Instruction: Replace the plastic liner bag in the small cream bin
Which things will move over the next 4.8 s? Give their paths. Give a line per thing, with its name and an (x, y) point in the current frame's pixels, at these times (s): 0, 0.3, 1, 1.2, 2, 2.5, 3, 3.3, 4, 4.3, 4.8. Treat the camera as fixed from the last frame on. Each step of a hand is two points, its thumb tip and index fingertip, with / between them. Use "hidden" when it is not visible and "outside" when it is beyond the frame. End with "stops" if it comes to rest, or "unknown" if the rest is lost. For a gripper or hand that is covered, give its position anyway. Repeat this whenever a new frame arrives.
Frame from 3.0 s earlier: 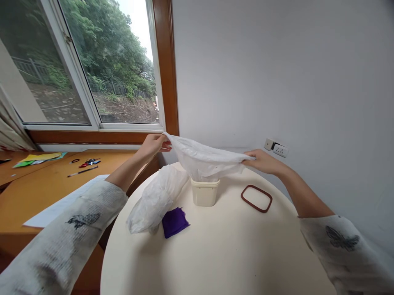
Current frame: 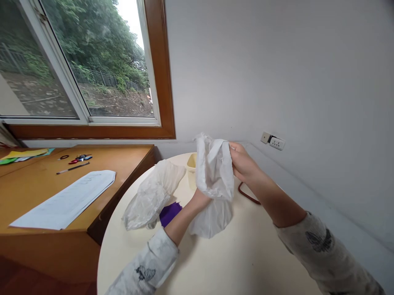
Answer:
white plastic liner bag with trash: (213, 190) (214, 198) (206, 230) (206, 232) (208, 223) (208, 228) (207, 234) (207, 234) (206, 237) (209, 234) (213, 224)
right hand: (217, 147)/(227, 155) (231, 147)/(232, 149) (218, 213)/(202, 181) (220, 206)/(223, 212) (241, 191)/(241, 196) (219, 210)/(217, 213) (213, 217)/(214, 218) (212, 219)/(213, 219) (212, 222)/(211, 219) (215, 214)/(214, 213) unknown

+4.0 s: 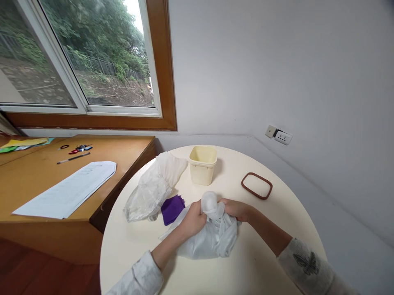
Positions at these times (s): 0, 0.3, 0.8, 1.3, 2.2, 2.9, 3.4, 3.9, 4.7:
white plastic liner bag with trash: (208, 232) (212, 229) (218, 221) (216, 209) (214, 211) (202, 203) (217, 244) (210, 255) (217, 219)
left hand: (204, 215)/(212, 214) (210, 209)/(215, 209) (222, 204)/(222, 207) (218, 203)/(222, 204) (208, 183)/(209, 177) (212, 186)/(217, 181) (216, 232)/(212, 243) (218, 233)/(225, 239) (208, 203)/(216, 198)

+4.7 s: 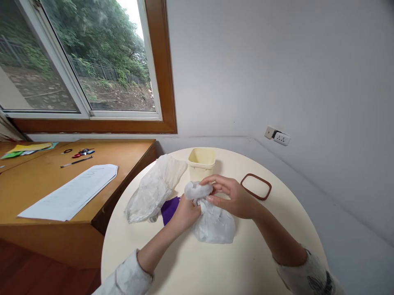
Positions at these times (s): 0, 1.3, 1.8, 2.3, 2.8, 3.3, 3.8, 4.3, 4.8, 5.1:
white plastic liner bag with trash: (212, 218) (203, 223) (201, 223) (204, 226) (207, 219) (202, 218) (200, 218) (210, 212) (238, 155) (230, 160)
left hand: (206, 203)/(213, 198) (208, 200)/(207, 201) (206, 200)/(209, 198) (204, 205)/(208, 199) (211, 198)/(207, 191) (204, 195)/(201, 192) (205, 198)/(202, 198) (208, 197)/(210, 195) (204, 206)/(205, 204) (202, 208)/(205, 207)
right hand: (209, 198)/(200, 185) (207, 199)/(212, 203) (208, 198)/(202, 192) (210, 196)/(213, 198) (211, 189)/(213, 192) (209, 189)/(206, 187) (216, 188)/(208, 191) (221, 184)/(219, 185) (246, 139)/(245, 138) (239, 150)/(239, 150)

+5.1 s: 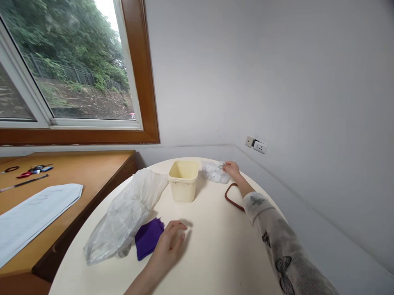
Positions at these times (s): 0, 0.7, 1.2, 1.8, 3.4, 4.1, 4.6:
small cream bin: (183, 180) (183, 180) (183, 180) (183, 180) (192, 209) stops
purple cloth: (148, 237) (148, 237) (149, 241) (191, 235) (178, 212) (180, 195) (179, 204)
left hand: (184, 233)/(188, 231) (168, 225)/(172, 225) (145, 219)/(149, 218) (170, 197)/(165, 179) (180, 235)/(180, 238) (181, 232)/(181, 234) (182, 233)/(182, 238)
right hand: (222, 162)/(223, 161) (223, 166)/(219, 161) (152, 255)/(146, 247) (199, 221)/(194, 222) (187, 217)/(183, 221) (184, 209)/(182, 193) unknown

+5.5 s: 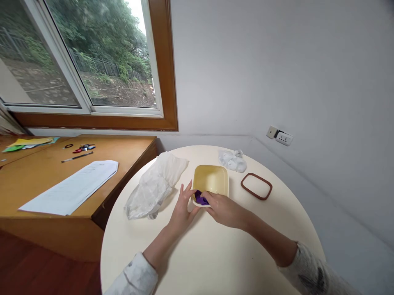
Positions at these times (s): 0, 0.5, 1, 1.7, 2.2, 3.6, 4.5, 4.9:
purple cloth: (201, 198) (198, 198) (195, 197) (199, 192) (209, 198) (203, 190) (212, 200) (202, 196)
left hand: (199, 204)/(197, 191) (203, 204)/(191, 186) (203, 200)/(190, 185) (206, 204)/(196, 184) (201, 200)/(189, 177) (213, 214)/(204, 186) (203, 201)/(196, 178) (210, 206)/(194, 185)
right hand: (209, 208)/(201, 201) (206, 202)/(196, 196) (198, 202)/(193, 199) (207, 202)/(201, 200) (212, 204)/(213, 204) (206, 198)/(204, 201) (218, 203)/(212, 202) (203, 196)/(204, 200)

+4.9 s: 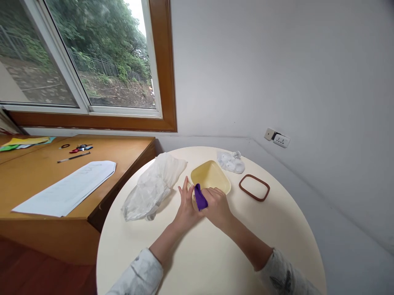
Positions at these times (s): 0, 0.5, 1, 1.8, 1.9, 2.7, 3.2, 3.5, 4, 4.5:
small cream bin: (210, 182) (209, 189) (211, 192) (209, 190) (209, 190) (209, 191) (211, 194) (210, 190) (207, 187) (203, 188)
purple cloth: (200, 197) (203, 206) (209, 207) (218, 208) (217, 209) (204, 211) (202, 193) (212, 199) (220, 210) (223, 179)
left hand: (208, 207)/(193, 186) (206, 210)/(195, 187) (206, 211)/(200, 193) (207, 215)/(194, 182) (205, 212)/(191, 181) (208, 212)/(190, 185) (206, 211)/(199, 190) (208, 209)/(195, 182) (206, 212)/(184, 179) (202, 209)/(180, 176)
right hand: (202, 197)/(202, 201) (205, 207)/(205, 215) (202, 205)/(201, 206) (227, 208)/(215, 205) (226, 207)/(214, 207) (207, 211)/(206, 215) (203, 204)/(201, 200) (219, 203)/(218, 207) (227, 201)/(226, 198) (226, 185)/(218, 179)

